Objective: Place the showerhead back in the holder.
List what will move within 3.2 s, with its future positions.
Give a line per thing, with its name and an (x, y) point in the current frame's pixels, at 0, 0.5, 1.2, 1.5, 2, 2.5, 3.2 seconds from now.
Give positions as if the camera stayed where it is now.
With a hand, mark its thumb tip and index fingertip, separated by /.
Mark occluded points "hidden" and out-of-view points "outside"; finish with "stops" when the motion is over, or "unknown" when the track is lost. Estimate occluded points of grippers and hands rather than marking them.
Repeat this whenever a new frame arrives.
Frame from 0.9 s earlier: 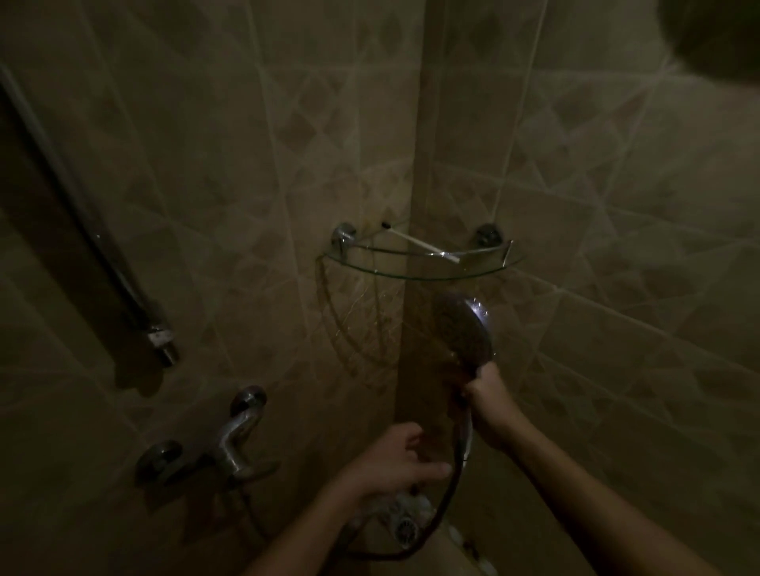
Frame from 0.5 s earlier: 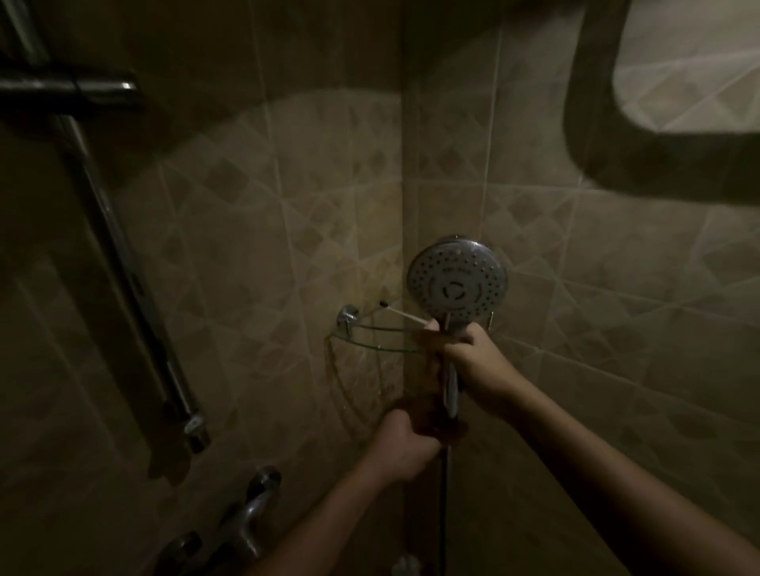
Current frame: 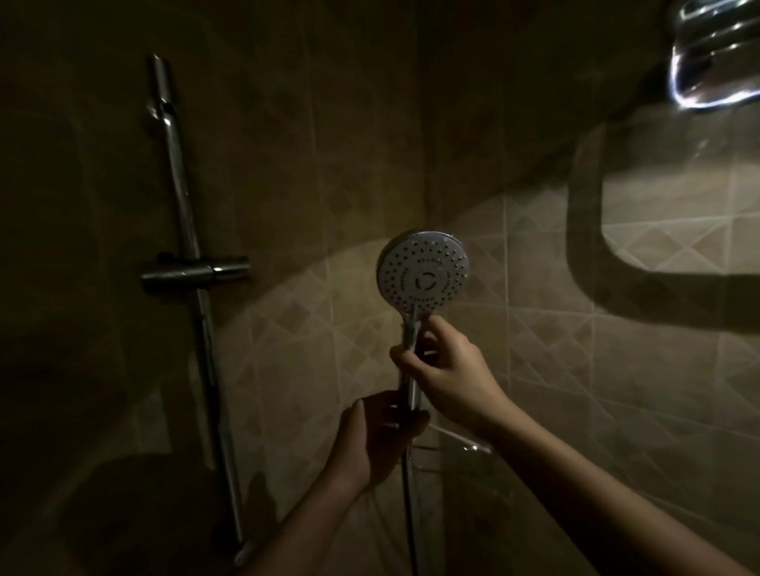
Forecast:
chrome handheld showerhead with hose: (417, 306) (364, 136) (263, 87) (255, 119) (260, 119) (265, 97) (225, 133)
left hand: (409, 420)/(413, 415) (369, 266)/(362, 268) (272, 206)/(255, 205) (252, 224)/(242, 242) (262, 271)/(243, 241) (257, 261)/(235, 235) (251, 260)/(228, 252)
right hand: (394, 348)/(400, 324) (340, 181)/(345, 164) (246, 127)/(249, 123) (239, 154)/(242, 156) (241, 157)/(242, 145) (242, 133)/(247, 127) (217, 176)/(219, 173)

